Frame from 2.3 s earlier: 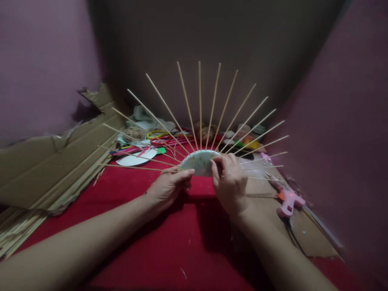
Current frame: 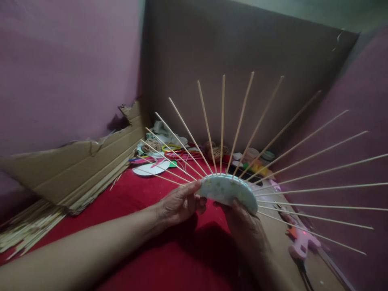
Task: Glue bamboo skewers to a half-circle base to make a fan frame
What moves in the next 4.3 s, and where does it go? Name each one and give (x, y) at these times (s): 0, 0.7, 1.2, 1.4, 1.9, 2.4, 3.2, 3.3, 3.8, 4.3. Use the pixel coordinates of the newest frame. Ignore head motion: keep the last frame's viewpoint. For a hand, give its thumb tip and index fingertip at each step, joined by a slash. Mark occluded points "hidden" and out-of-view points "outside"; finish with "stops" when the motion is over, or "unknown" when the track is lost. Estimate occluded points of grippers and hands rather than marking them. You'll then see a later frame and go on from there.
half-circle fan frame with bamboo skewers: (228, 191) (229, 204) (221, 178) (220, 175) (221, 172) (223, 174) (222, 174) (222, 173) stops
left hand: (200, 181)/(206, 189) (201, 180)/(206, 184) (192, 168)/(203, 176) (188, 167)/(201, 173) (191, 168)/(199, 171) (194, 174)/(202, 172) (197, 176)/(203, 173) stops
right hand: (232, 199)/(222, 197) (245, 205)/(238, 169) (234, 180)/(234, 161) (230, 181)/(232, 166) (234, 176)/(236, 171) (250, 182)/(261, 174) (249, 187)/(255, 177) (247, 189)/(254, 178) (240, 180)/(229, 180) (233, 188)/(233, 183)

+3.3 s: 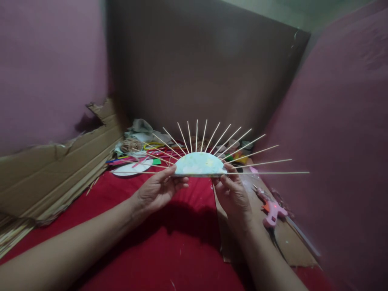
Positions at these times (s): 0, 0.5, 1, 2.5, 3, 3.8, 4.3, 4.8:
half-circle fan frame with bamboo skewers: (200, 164) (199, 163) (198, 164) (190, 176) (191, 176) (192, 176) (194, 176) (195, 175)
right hand: (222, 175)/(228, 165) (216, 169)/(208, 170) (211, 177)/(212, 173) (213, 175)/(207, 167) (213, 175)/(204, 168) (212, 177)/(205, 168) (213, 176)/(207, 166) (214, 175)/(208, 170)

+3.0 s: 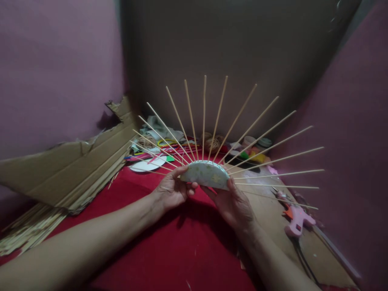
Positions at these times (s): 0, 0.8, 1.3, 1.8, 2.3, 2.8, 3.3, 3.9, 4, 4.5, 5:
half-circle fan frame with bamboo skewers: (206, 175) (206, 175) (208, 175) (209, 174) (219, 167) (222, 166) (222, 167) (225, 173) (225, 173) (229, 172) (208, 177)
left hand: (190, 168)/(193, 167) (192, 168)/(194, 169) (194, 168)/(198, 170) (195, 169)/(200, 171) (204, 190)/(204, 179) (211, 200)/(204, 205) (212, 207)/(209, 211) (196, 199)/(199, 196) (199, 189)/(199, 192) (199, 181)/(192, 186) (204, 236)/(205, 236)
right hand: (230, 175)/(220, 167) (229, 177)/(220, 167) (230, 176)/(223, 165) (231, 176)/(223, 169) (233, 175)/(227, 169) (235, 173)/(229, 165) (237, 172)/(233, 169) (240, 176)/(235, 166) (240, 176)/(235, 166) (240, 174)/(237, 163) (219, 175)/(215, 175)

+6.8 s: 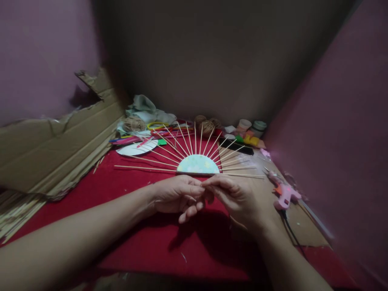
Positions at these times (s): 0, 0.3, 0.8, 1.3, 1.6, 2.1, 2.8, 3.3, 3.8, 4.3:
half-circle fan frame with bamboo skewers: (198, 165) (198, 165) (198, 165) (198, 165) (198, 165) (200, 157) (208, 157) (192, 170) (184, 180) (187, 181)
left hand: (207, 192)/(210, 199) (201, 192)/(206, 223) (184, 188)/(197, 226) (190, 175)/(192, 174) (192, 167)/(193, 163) (183, 164)/(192, 156) (193, 175)/(206, 165) (188, 178)/(194, 169) (184, 186)/(198, 177) (197, 194)/(204, 178)
right hand: (209, 188)/(201, 188) (215, 176)/(212, 179) (212, 179)/(212, 181) outside (218, 181)/(214, 183) (220, 170)/(219, 167) (220, 160)/(218, 159) (207, 174)/(200, 175) (228, 138)/(225, 139) (202, 129)/(204, 120)

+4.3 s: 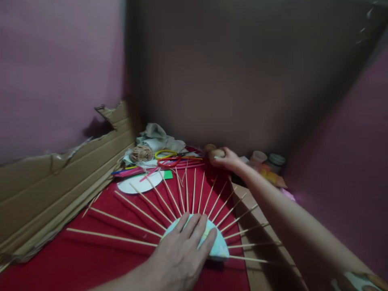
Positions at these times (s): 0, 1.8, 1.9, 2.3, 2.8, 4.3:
ball of jute twine: (217, 155) (192, 144) stops
left hand: (206, 259)/(216, 231) (204, 258)/(215, 230) (205, 259)/(215, 230) (199, 251)/(215, 229) (190, 268)/(215, 232) (199, 210)/(203, 189)
right hand: (214, 161)/(216, 151) (255, 166)/(255, 163) (257, 163)/(257, 162) (254, 167)/(255, 168) (219, 164)/(220, 160) (287, 143)/(283, 134)

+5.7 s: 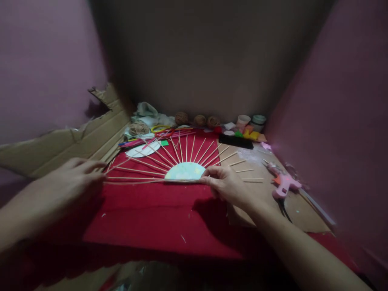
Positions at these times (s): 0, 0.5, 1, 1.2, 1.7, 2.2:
strand of jute twine: (145, 182) (130, 173) (134, 171) (134, 172) (138, 161) (138, 161)
left hand: (111, 181)/(119, 178) (208, 178)/(207, 179) (203, 171)/(200, 178) (200, 173)/(199, 179) (181, 176)/(185, 154) (175, 176)/(180, 164)
right hand: (198, 179)/(203, 185) (208, 175)/(206, 176) (206, 176)/(205, 175) (208, 175)/(207, 179) (260, 166)/(257, 164) (288, 184)/(293, 185)

